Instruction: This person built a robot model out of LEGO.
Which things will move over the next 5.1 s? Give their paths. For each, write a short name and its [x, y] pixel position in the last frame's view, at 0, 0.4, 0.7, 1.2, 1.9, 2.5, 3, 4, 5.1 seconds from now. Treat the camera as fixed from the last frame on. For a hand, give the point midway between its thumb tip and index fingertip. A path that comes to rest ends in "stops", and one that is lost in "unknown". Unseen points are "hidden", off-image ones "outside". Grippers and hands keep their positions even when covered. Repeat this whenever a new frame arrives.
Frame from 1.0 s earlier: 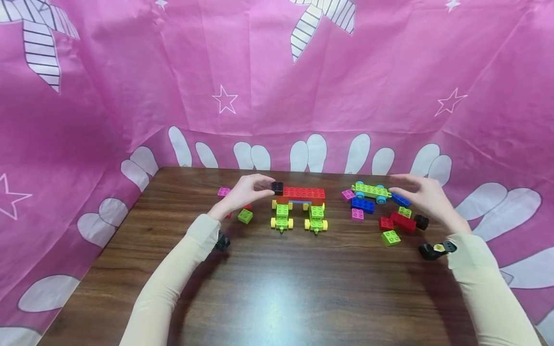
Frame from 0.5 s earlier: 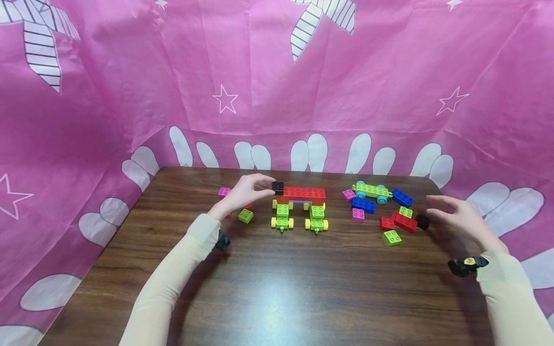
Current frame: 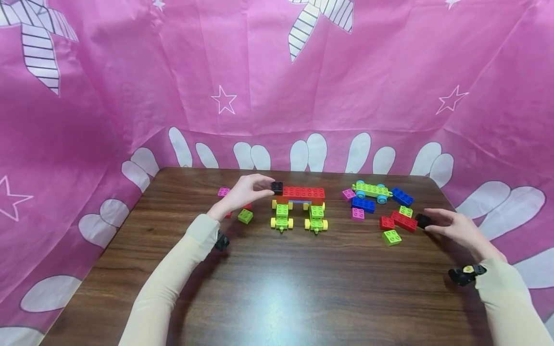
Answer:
black square LEGO brick: [422, 221] [423, 220] [425, 219] [418, 203] [383, 192] [354, 187] [339, 185] [325, 189] [323, 191]
right hand: [434, 221] [433, 222] [437, 220] [430, 205] [395, 193] [364, 187] [348, 185] [333, 188] [331, 192]

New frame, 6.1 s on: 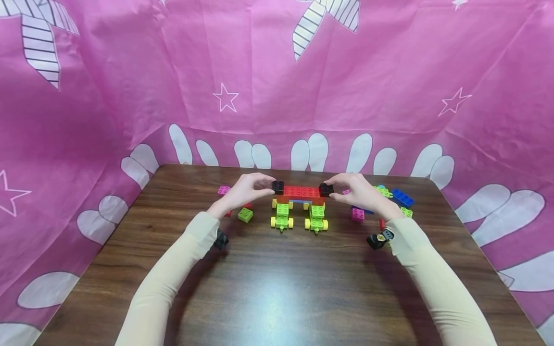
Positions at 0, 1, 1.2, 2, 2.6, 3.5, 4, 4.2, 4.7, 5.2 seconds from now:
left hand: [279, 187] [279, 187] [279, 187] [279, 187] [279, 187] [279, 187] [275, 189] [268, 195] [255, 215] [253, 219]

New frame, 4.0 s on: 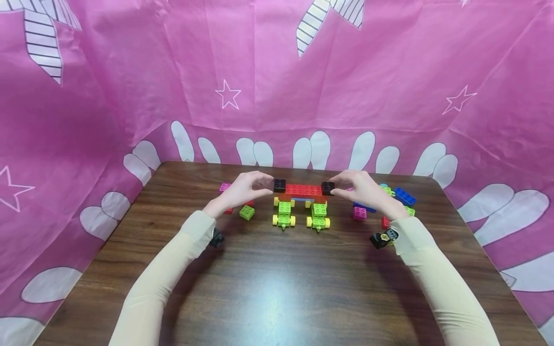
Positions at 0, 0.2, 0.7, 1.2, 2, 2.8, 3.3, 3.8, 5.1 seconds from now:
lime green square LEGO brick: [247, 212] [247, 212] [247, 212] [247, 213] [252, 217] [254, 220] [253, 209] [255, 184] [298, 180]
left hand: [277, 187] [270, 192] [256, 212] [255, 217] [256, 219] [257, 222] [255, 211] [256, 187] [302, 181]

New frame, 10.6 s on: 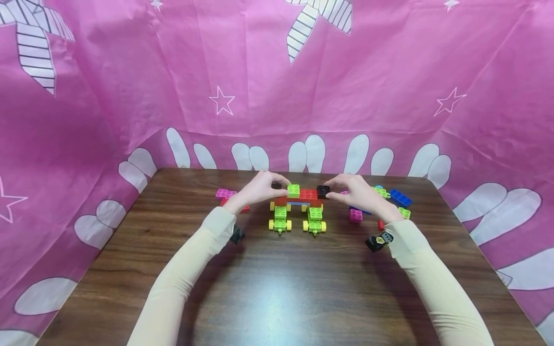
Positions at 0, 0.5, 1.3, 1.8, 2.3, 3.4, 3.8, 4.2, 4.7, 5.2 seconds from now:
lime green square LEGO brick: [404, 213] [404, 213] [404, 213] [404, 213] [404, 213] [402, 212] [402, 212] [402, 212] [409, 213] [416, 215]
right hand: [332, 192] [333, 191] [364, 183] [398, 189] [415, 201] [415, 213] [416, 214] [415, 214] [422, 215] [430, 217]

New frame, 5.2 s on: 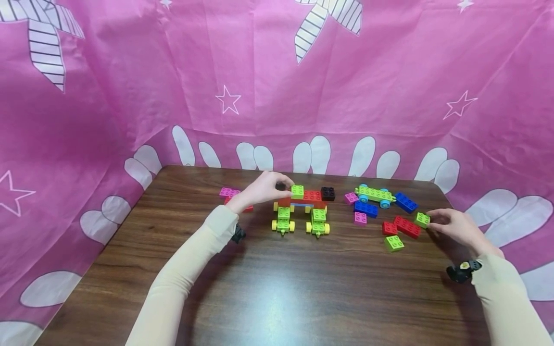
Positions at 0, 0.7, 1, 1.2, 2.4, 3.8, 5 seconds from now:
lime green square LEGO brick: [422, 220] [424, 220] [424, 216] [421, 210] [372, 180] [319, 185] [309, 189]
right hand: [436, 222] [437, 223] [437, 218] [436, 212] [384, 182] [329, 185] [318, 189]

